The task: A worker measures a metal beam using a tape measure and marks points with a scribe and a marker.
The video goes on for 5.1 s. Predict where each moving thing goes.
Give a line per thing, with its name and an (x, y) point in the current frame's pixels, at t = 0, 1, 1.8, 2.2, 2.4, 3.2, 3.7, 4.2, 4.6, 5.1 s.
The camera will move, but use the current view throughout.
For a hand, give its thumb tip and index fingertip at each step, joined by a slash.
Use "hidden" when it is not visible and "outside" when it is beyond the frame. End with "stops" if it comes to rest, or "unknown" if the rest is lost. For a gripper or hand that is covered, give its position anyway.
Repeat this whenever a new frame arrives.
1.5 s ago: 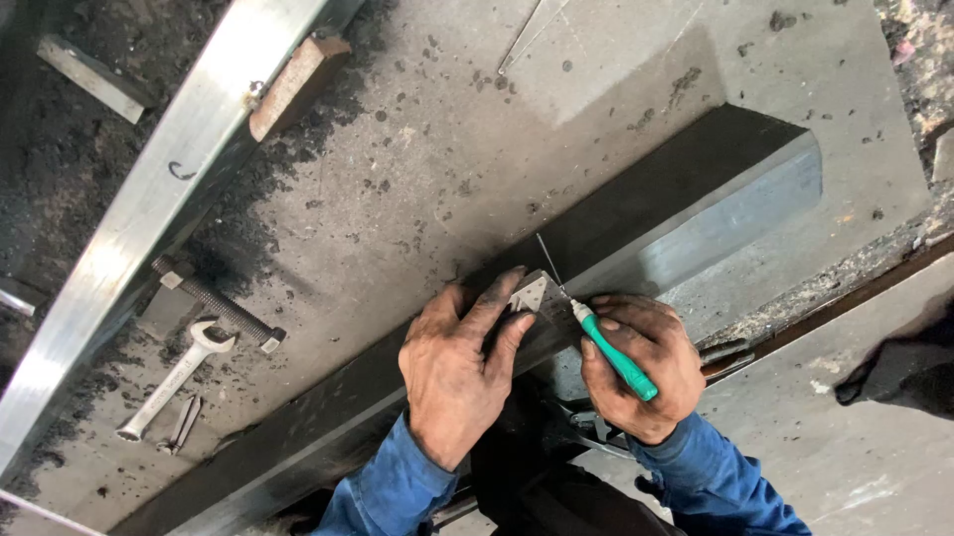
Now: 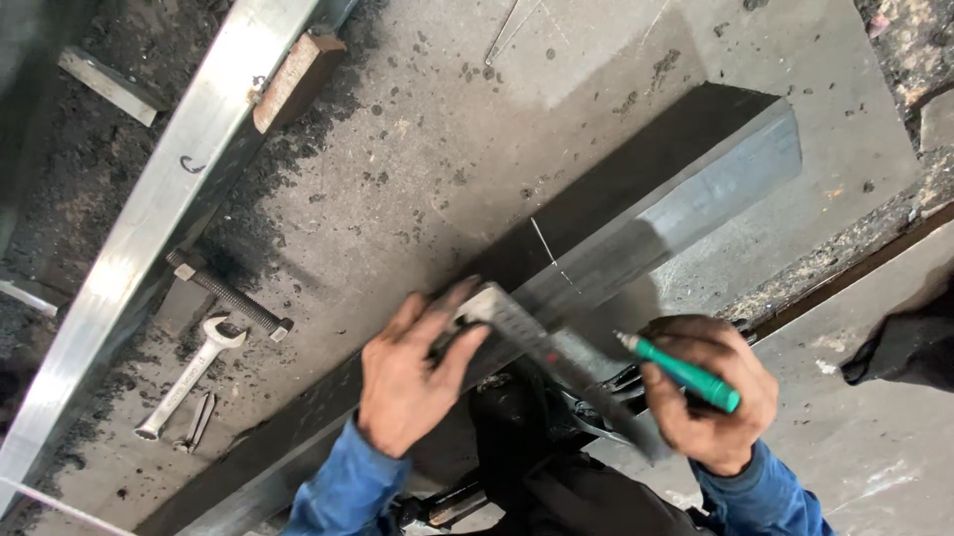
steel try square: (534, 345) (464, 362) (232, 429) (308, 424) (314, 423) (314, 421) outside outside outside outside
green marker pen: (681, 372) (689, 357) (608, 399) (610, 356) (609, 350) (613, 351) (530, 419) (512, 426) (493, 422) (564, 431)
white measuring tape strip: (67, 508) (67, 508) (67, 508) (67, 508) (67, 508) (67, 508) (67, 508) (67, 508) outside (365, 324)
left hand: (481, 331)/(465, 287) (384, 333)/(365, 328) (147, 467)/(196, 459) (208, 427)/(239, 427) (216, 424)/(245, 426) (210, 426)/(238, 421) outside outside outside (234, 527)/(227, 521)
right hand: (645, 369)/(659, 350) (680, 353)/(681, 337) (582, 388)/(605, 379) (583, 341)/(602, 334) (580, 337)/(597, 328) (577, 336)/(596, 329) (523, 418)/(528, 397) (495, 420)/(487, 419) (458, 424)/(471, 409) (520, 415)/(534, 398)

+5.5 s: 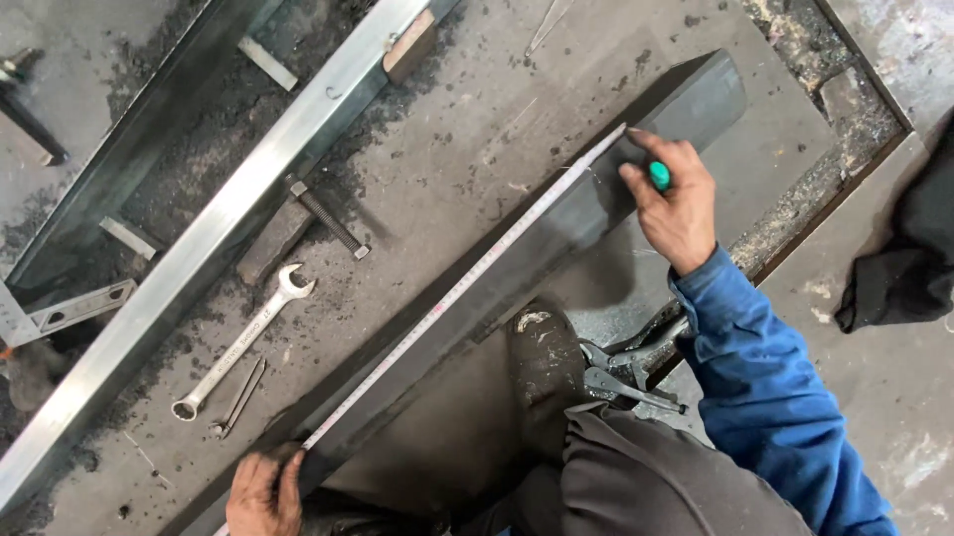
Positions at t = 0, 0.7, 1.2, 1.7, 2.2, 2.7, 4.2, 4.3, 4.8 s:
green marker pen: (657, 174) (653, 157) (653, 154) (653, 158) (653, 157) (664, 162) (696, 181) (681, 204) (455, 357)
white measuring tape strip: (437, 310) (443, 315) (450, 307) (443, 313) (439, 313) (421, 343) (406, 347) (409, 347) (403, 357)
left hand: (300, 456)/(296, 447) (319, 426)/(311, 414) (320, 422)/(311, 414) (321, 423)/(315, 409) (322, 424)/(315, 410) (316, 436)/(310, 425) (318, 433)/(312, 427) (319, 433)/(314, 425) (326, 431)/(314, 437)
right hand: (629, 172)/(635, 132) (624, 161)/(630, 138) (624, 155)/(636, 137) (619, 157)/(636, 140) (619, 154)/(633, 140) (632, 160)/(635, 149) (660, 168)/(663, 160) (674, 178)/(666, 174) (436, 370)/(436, 352)

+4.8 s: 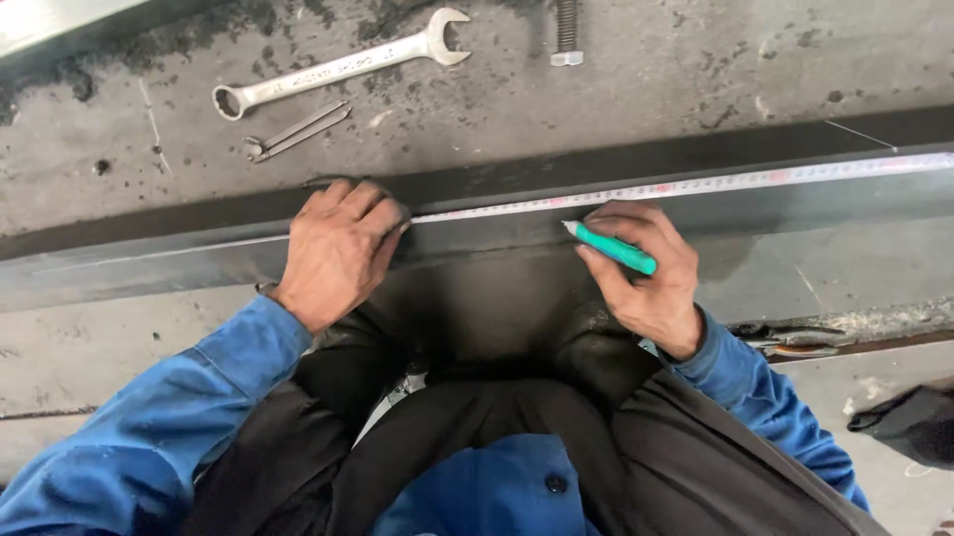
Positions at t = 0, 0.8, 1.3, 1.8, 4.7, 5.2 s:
green marker pen: (611, 247) (597, 236) (596, 235) (594, 238) hidden (612, 183)
white measuring tape strip: (537, 205) (521, 206) (524, 207) (522, 207) (432, 208) (359, 217)
left hand: (404, 227)/(392, 226) (397, 220)/(392, 223) (399, 220)/(392, 224) (398, 220)/(392, 225) (139, 252)/(126, 244) (170, 246)/(157, 236)
right hand: (576, 246)/(592, 227) (565, 230)/(577, 221) (564, 228)/(576, 218) (563, 232)/(573, 224) (725, 175)/(733, 179) (588, 198)/(588, 172)

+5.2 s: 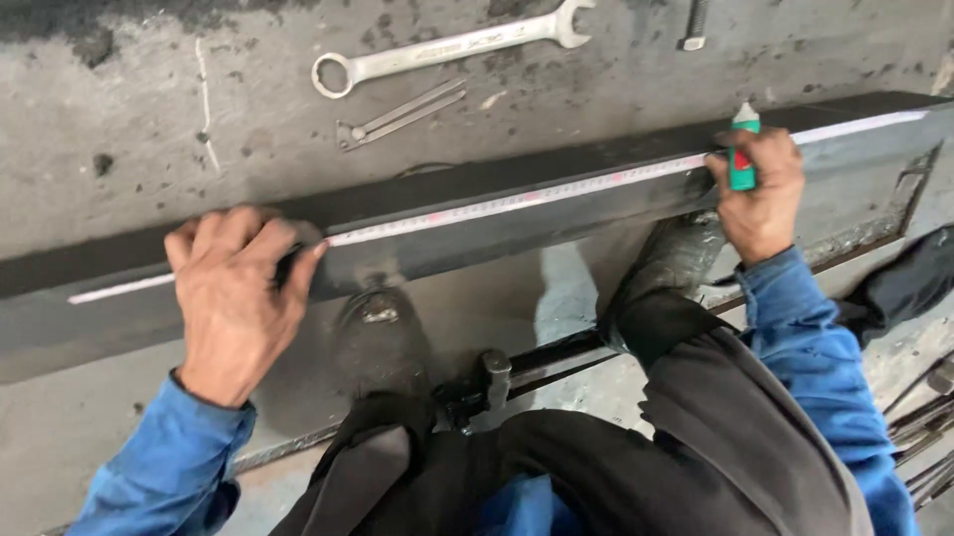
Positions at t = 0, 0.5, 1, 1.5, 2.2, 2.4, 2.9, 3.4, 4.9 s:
green marker pen: (742, 149) (746, 147) (744, 151) (498, 251) (484, 247) (482, 248) (487, 247) (279, 178) outside
white measuring tape strip: (537, 197) (538, 193) (532, 199) (517, 208) (503, 211) (504, 210) (498, 211) (371, 260) (217, 236)
left hand: (320, 251)/(307, 240) (321, 247)/(311, 237) (316, 253)/(308, 238) (314, 247)/(300, 255) (306, 246)/(298, 254) (309, 247)/(297, 255) (307, 252)/(296, 257) (277, 267)/(282, 245) (349, 226)/(343, 220)
right hand: (708, 166)/(721, 142) (708, 163)/(725, 141) (705, 167)/(726, 139) (483, 262)/(483, 233) (463, 253)/(462, 231) (461, 252)/(462, 232) (474, 254)/(471, 234) (277, 225)/(243, 149) (26, 344)/outside

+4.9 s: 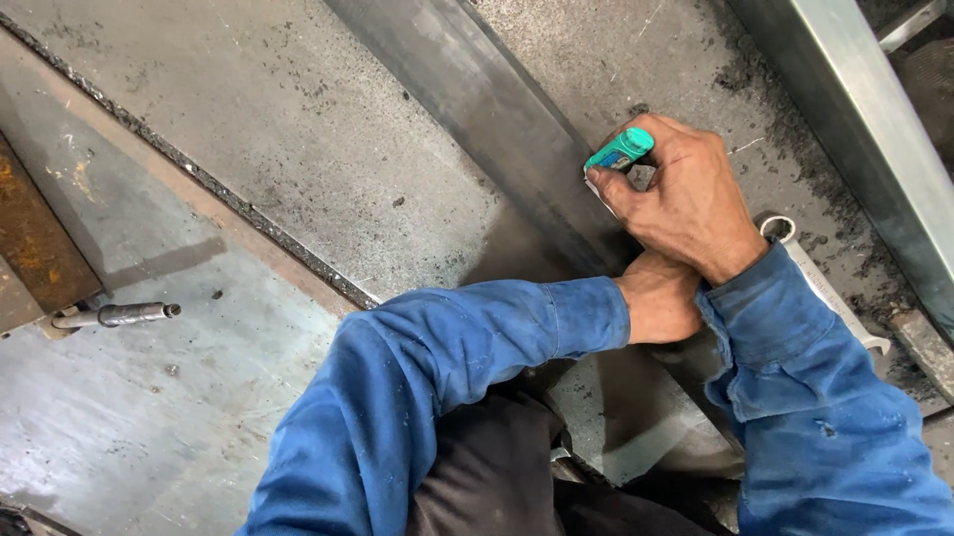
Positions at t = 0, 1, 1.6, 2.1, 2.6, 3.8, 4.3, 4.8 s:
green marker pen: (619, 152) (613, 158) (892, 245) outside outside (638, 251) (698, 239) (771, 226)
white measuring tape strip: (602, 198) hidden (755, 403) outside outside outside outside outside
metal scribing dividers: (743, 270) (743, 270) (743, 270) (743, 270) (743, 270) (743, 270) (743, 270) outside
left hand: (700, 304)/(697, 295) (711, 300)/(710, 290) (729, 378)/(739, 365) (727, 507)/(724, 502) (689, 485)/(679, 474) (647, 289)/(627, 257) unknown
right hand: (602, 180)/(614, 165) (601, 182)/(610, 166) (821, 253)/(875, 218) unknown

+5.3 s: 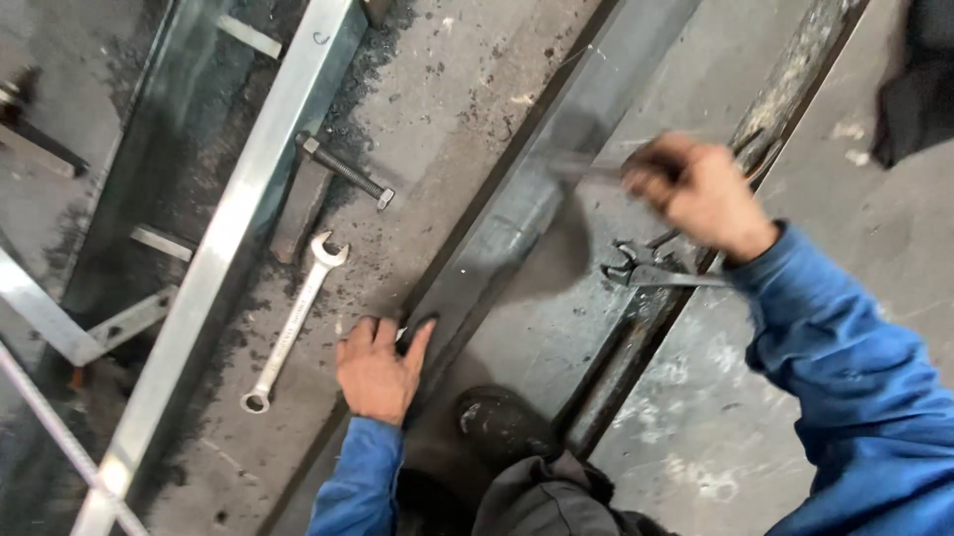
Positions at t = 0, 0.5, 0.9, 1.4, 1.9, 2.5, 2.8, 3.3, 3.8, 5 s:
green marker pen: (401, 337) (395, 339) (395, 339) (394, 339) (393, 340) (395, 345) (393, 344) (393, 342) (394, 342) (488, 354)
metal scribing dividers: (604, 171) (666, 46) (656, 46) (658, 46) (650, 41) (627, 53) (639, 36) (652, 50) (654, 57) (528, 275)
left hand: (428, 325)/(394, 329) (424, 327)/(387, 334) (426, 327)/(388, 334) (425, 326)/(386, 332) (423, 329)/(384, 338) (424, 334)/(387, 334) (424, 333)/(387, 335) (422, 331)/(385, 331) (423, 331)/(387, 332) (504, 336)/(465, 296)
right hand: (636, 184)/(630, 170) (696, 38)/(707, 29) (688, 39)/(697, 26) (689, 37)/(697, 25) (688, 19)/(686, 15) (668, 27)/(644, 26) (661, 1)/outside (677, 44)/(684, 38) (670, 63)/(674, 49) (541, 293)/(544, 285)

